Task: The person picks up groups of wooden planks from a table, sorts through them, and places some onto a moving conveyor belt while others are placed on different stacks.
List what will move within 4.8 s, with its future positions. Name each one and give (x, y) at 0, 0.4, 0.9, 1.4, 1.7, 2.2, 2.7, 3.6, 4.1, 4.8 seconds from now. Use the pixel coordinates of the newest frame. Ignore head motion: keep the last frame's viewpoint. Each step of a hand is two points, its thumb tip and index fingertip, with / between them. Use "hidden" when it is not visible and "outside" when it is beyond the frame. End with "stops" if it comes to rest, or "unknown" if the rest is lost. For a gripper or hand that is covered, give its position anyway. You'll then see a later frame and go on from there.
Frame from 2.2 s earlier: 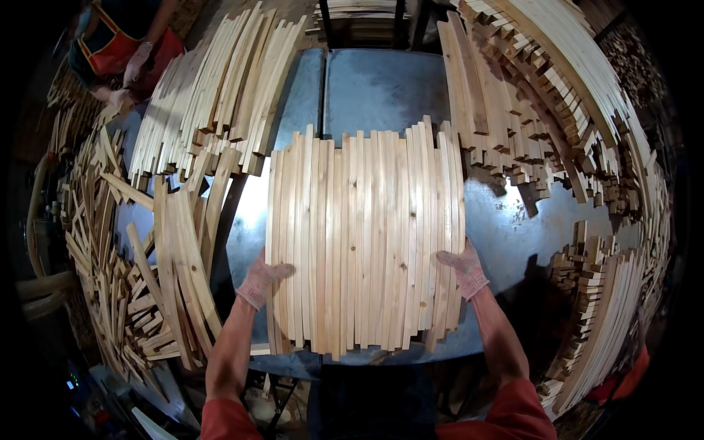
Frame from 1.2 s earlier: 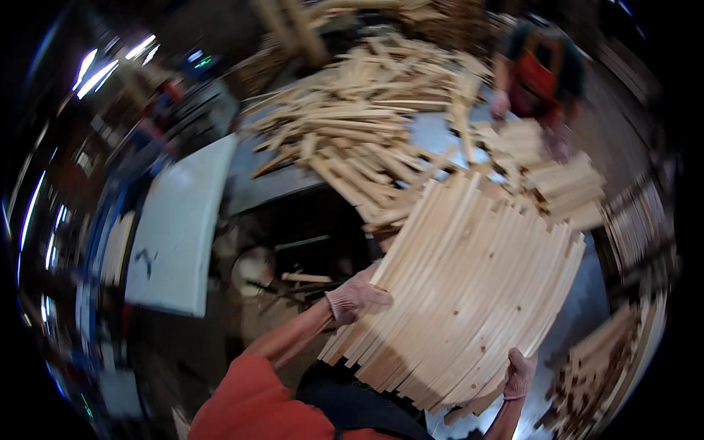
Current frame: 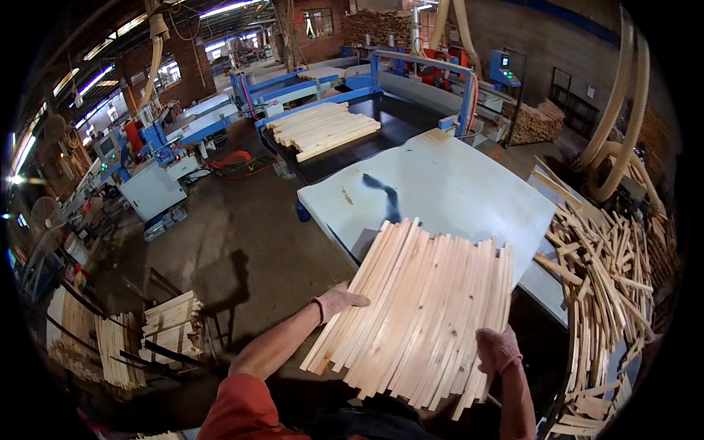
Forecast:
wide bundle of wooden planks: (420, 317) (417, 261) (392, 204) (369, 175) (374, 176) (354, 161) stops
single wooden plank: hidden hidden hidden hidden hidden hidden hidden (373, 182) (367, 151) (374, 183)
left hand: (368, 304)/(366, 291) (386, 227)/(372, 217) (367, 178)/(357, 160) (352, 156)/(352, 144) (361, 161)/(358, 158) (368, 170)/(364, 167) (331, 175)/(342, 174) (275, 112)/(272, 103) (270, 114)/(268, 105) (272, 125)/(276, 126)
right hand: (483, 331)/(486, 322) (474, 275)/(479, 271) (428, 216)/(437, 218) (399, 179)/(408, 186) (396, 178)/(410, 193) (396, 186)/(410, 202) (370, 177)/(393, 176) (335, 191)/(348, 198) (336, 161)/(348, 153) (328, 206)/(343, 205)

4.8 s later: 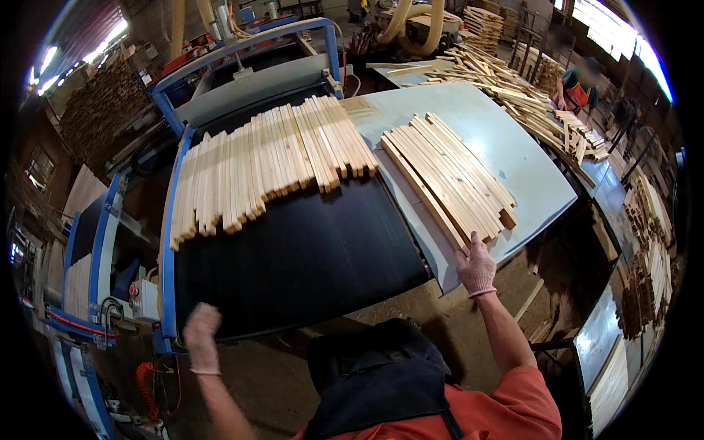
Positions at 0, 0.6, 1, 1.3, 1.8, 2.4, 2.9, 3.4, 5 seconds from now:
small bundle of wooden planks: (453, 178) (453, 178) (453, 178) (453, 178) (453, 178) (453, 178) (453, 178) (440, 178) (428, 189)
left hand: (203, 322)/(204, 313) (317, 364)/(311, 357) (322, 377)/(317, 376) (323, 380)/(319, 380) (322, 383)/(320, 384) (337, 357)/(336, 349) (437, 438)/(472, 428) (524, 312)/(536, 303) (395, 211)/(364, 198)
right hand: (459, 253)/(475, 230) (405, 260)/(403, 225) outside outside outside/(265, 435) (445, 359)/(423, 332) (459, 239)/(456, 211) (472, 160)/(481, 143) (440, 152)/(449, 162)

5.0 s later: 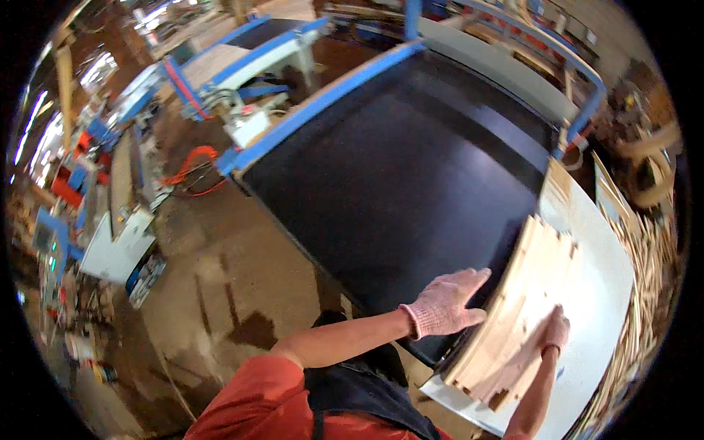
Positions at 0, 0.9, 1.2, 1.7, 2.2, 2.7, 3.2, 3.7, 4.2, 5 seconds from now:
small bundle of wooden planks: (523, 311) (328, 149) (335, 142) hidden hidden hidden hidden hidden hidden hidden
left hand: (485, 314)/(485, 272) (320, 150)/(313, 129) (309, 145)/(305, 129) (442, 336)/(452, 333) outside outside outside outside outside outside
right hand: (563, 305)/(556, 318) (332, 166)/(363, 158) (327, 186)/(338, 173) (370, 376)/(380, 371) (323, 426)/(322, 425) outside outside outside outside outside

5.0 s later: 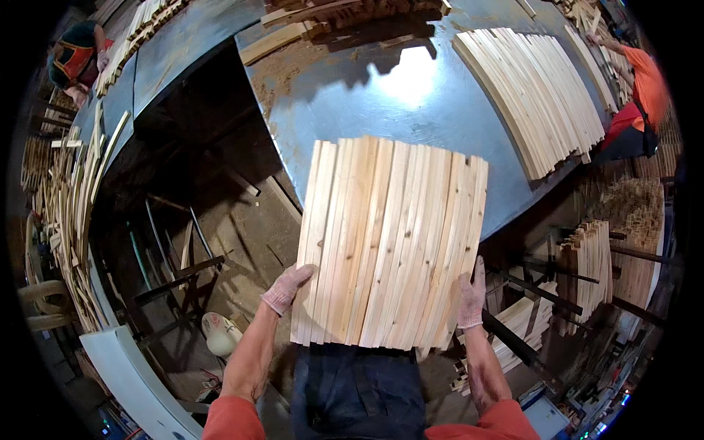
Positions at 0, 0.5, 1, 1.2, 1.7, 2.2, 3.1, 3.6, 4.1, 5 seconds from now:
bundle of knotty wooden planks: (391, 244) (388, 254) (347, 249) (281, 295) (196, 420) (205, 437) outside outside outside hidden
left hand: (313, 267)/(319, 262) (322, 290)/(324, 280) (291, 326)/(291, 312) (264, 394)/(256, 371) outside outside outside outside outside (239, 415)/(234, 404)
right hand: (462, 274)/(473, 256) (455, 277)/(456, 266) (456, 242)/(452, 229) (416, 242)/(408, 224) (177, 415)/(172, 394) (167, 428)/(164, 419) outside outside outside (302, 385)/(298, 364)

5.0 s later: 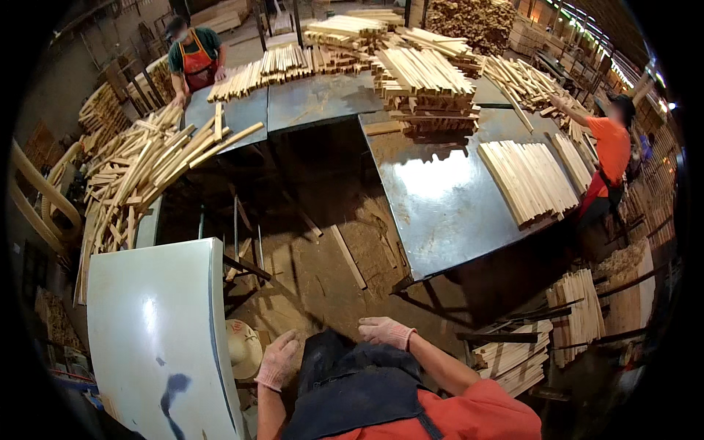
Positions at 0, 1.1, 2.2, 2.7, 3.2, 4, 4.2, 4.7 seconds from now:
bundle of thin wooden planks: (284, 59) (284, 59) (284, 59) (280, 61) (281, 61) (282, 83) (284, 84) (293, 67)
left hand: (297, 346)/(296, 335) (308, 152)/(308, 159) (268, 82)/(256, 80) (272, 81)/(262, 74) (272, 79)/(264, 70) (264, 95)/(264, 101) (264, 101)/(264, 102) (271, 81)/(268, 88)
right hand: (361, 333)/(356, 322) (349, 161)/(352, 165) (306, 72)/(314, 69) (304, 73)/(311, 68) (298, 70)/(307, 65) (299, 84)/(308, 92) (297, 86)/(306, 95) (305, 72)/(316, 82)

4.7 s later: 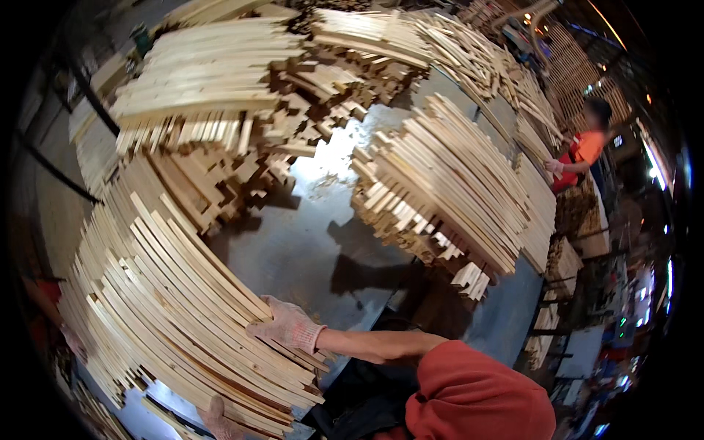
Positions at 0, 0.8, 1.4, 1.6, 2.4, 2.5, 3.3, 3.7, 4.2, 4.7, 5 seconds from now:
bundle of thin wooden planks: (198, 319) (489, 189) (482, 199) (492, 201) (481, 190) stops
bundle of uneven wooden planks: (133, 257) (133, 257) (133, 257) (133, 257) (133, 257) (133, 257) (123, 258) (124, 252) (135, 265) (211, 331) (225, 344)
left hand: (219, 397)/(206, 383) (466, 171)/(454, 174) (462, 172)/(436, 158) (477, 177)/(449, 149) (217, 348)/(206, 350) (196, 346)/(183, 351) (161, 326)/(154, 333) (157, 321)/(152, 330) (168, 330)/(162, 341) (273, 412)/(264, 421) (281, 419)/(270, 426)
right hand: (248, 328)/(263, 298) (494, 219)/(495, 220) (502, 231)/(503, 237) (507, 233)/(506, 234) (284, 320)/(270, 294) (252, 302)/(248, 269) (207, 250)/(200, 216) (206, 252)/(196, 218) (215, 263)/(202, 236) (311, 352)/(300, 326) (323, 345)/(313, 320)

